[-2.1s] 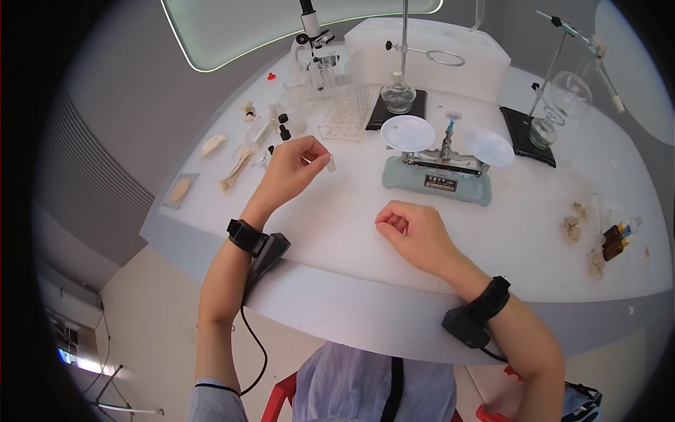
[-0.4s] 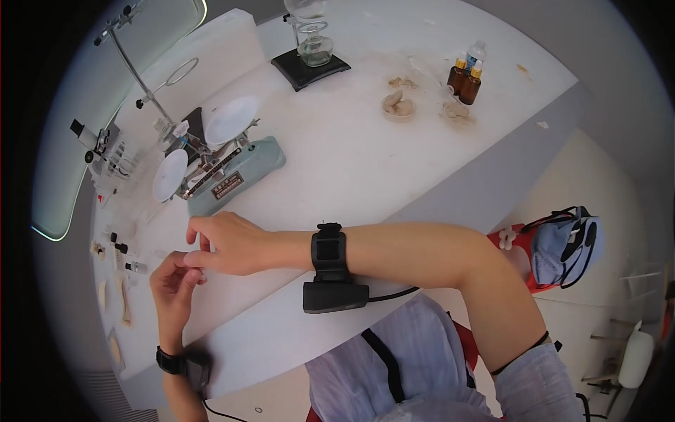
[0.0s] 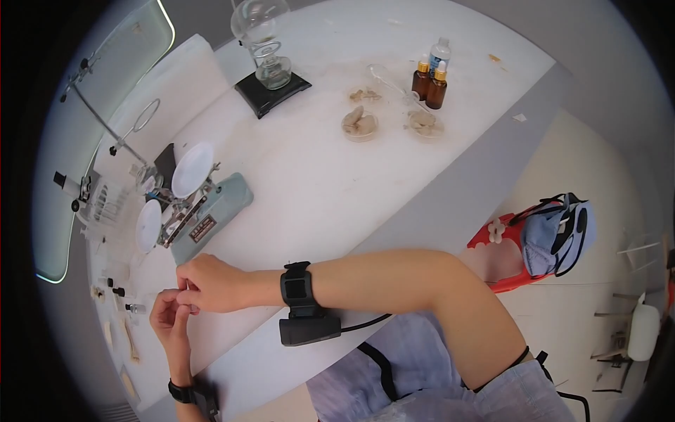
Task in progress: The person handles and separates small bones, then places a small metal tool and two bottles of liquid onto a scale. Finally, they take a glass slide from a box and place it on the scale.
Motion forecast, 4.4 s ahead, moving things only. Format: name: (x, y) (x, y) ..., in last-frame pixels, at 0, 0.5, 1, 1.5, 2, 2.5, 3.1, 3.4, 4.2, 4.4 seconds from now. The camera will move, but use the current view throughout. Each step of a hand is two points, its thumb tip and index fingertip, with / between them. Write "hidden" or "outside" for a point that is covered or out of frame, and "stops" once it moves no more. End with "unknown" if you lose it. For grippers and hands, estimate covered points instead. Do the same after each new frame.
left hand: (185, 302)/(186, 297) (191, 299)/(181, 290) (197, 300)/(186, 289) (196, 304)/(186, 293) (195, 301)/(188, 292) (195, 297)/(189, 290) (191, 304)/(185, 296) (191, 308)/(183, 298) (192, 308)/(181, 297) (197, 309)/(183, 296)
right hand: (183, 301)/(191, 292) (187, 302)/(185, 283) stops

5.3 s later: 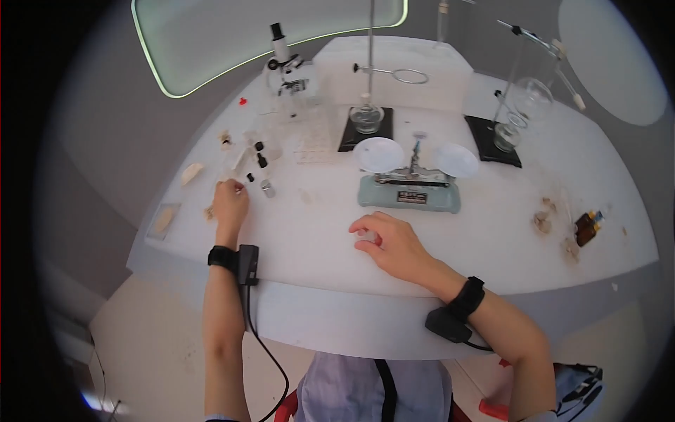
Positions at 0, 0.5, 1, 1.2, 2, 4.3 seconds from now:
left hand: (242, 189)/(238, 187) (239, 192)/(237, 191) (229, 178)/(229, 180) (228, 176)/(228, 180) (239, 195)/(235, 187) (271, 193)/(265, 183)

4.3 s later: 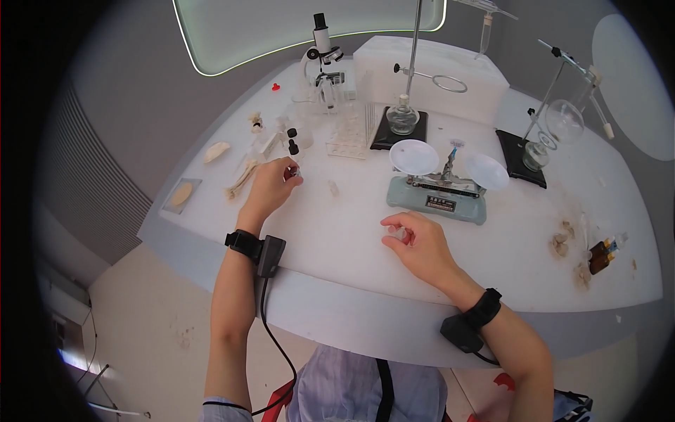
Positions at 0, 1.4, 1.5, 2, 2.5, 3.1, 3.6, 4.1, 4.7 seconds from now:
clear dropper bottle with black bulb: (293, 149) (275, 141) (275, 140) (278, 140) (279, 140) hidden hidden (280, 142) (299, 136)
left hand: (299, 181)/(295, 170) (274, 135)/(268, 128) (274, 132)/(267, 125) (276, 134)/(271, 126) (273, 133)/(271, 122) (298, 136)/(294, 130) (294, 132)/(292, 123) (279, 137)/(273, 132) (299, 127)/(295, 125)

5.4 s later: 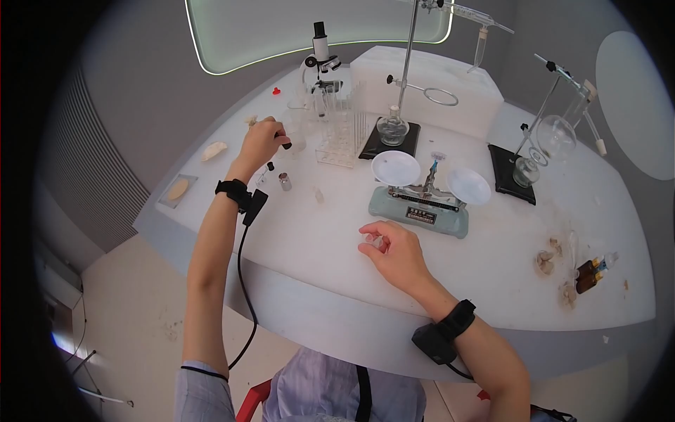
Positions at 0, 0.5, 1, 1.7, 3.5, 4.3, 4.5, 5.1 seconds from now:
left hand: (285, 139)/(282, 138) (282, 142)/(278, 140) (271, 128)/(267, 126) (268, 170)/(266, 164) (283, 183)/(284, 175) (281, 181)/(283, 175) (281, 181)/(282, 176) (280, 181)/(280, 166)

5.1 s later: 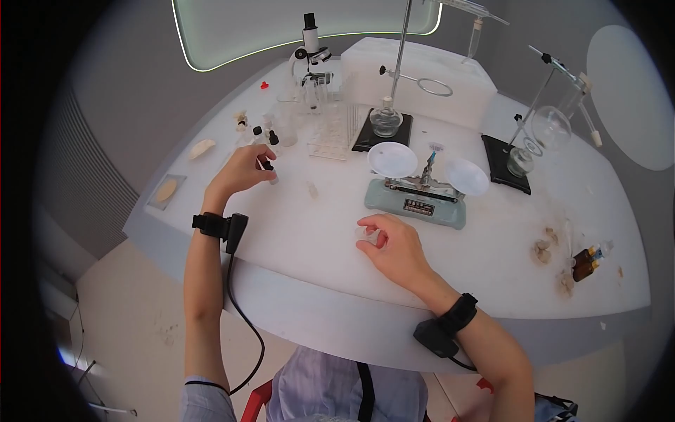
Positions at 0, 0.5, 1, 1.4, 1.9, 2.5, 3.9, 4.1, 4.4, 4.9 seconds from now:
small clear glass vial: (313, 191) (313, 191) (313, 191) (314, 187) (314, 182) (269, 154) (263, 183) (263, 183) hidden hidden
left hand: (272, 177)/(271, 161) (271, 174)/(270, 160) (322, 199)/(321, 176) (310, 197)/(317, 191) (310, 185)/(315, 177) (273, 163)/(272, 155) (271, 168)/(267, 162) (264, 159)/(263, 153) (257, 175)/(265, 169) (274, 172)/(273, 165)

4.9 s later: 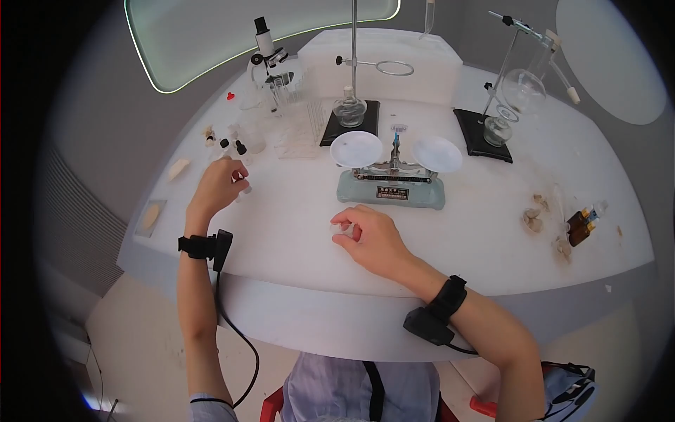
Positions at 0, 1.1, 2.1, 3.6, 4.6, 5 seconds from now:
silver metal cylinder weight: (246, 188) (246, 177) (447, 155) (440, 155) stops
left hand: (244, 182)/(242, 176) (242, 171)/(242, 164) (448, 142)/(449, 140) (222, 195)/(218, 180) (249, 197)/(254, 186) (249, 197)/(251, 191)

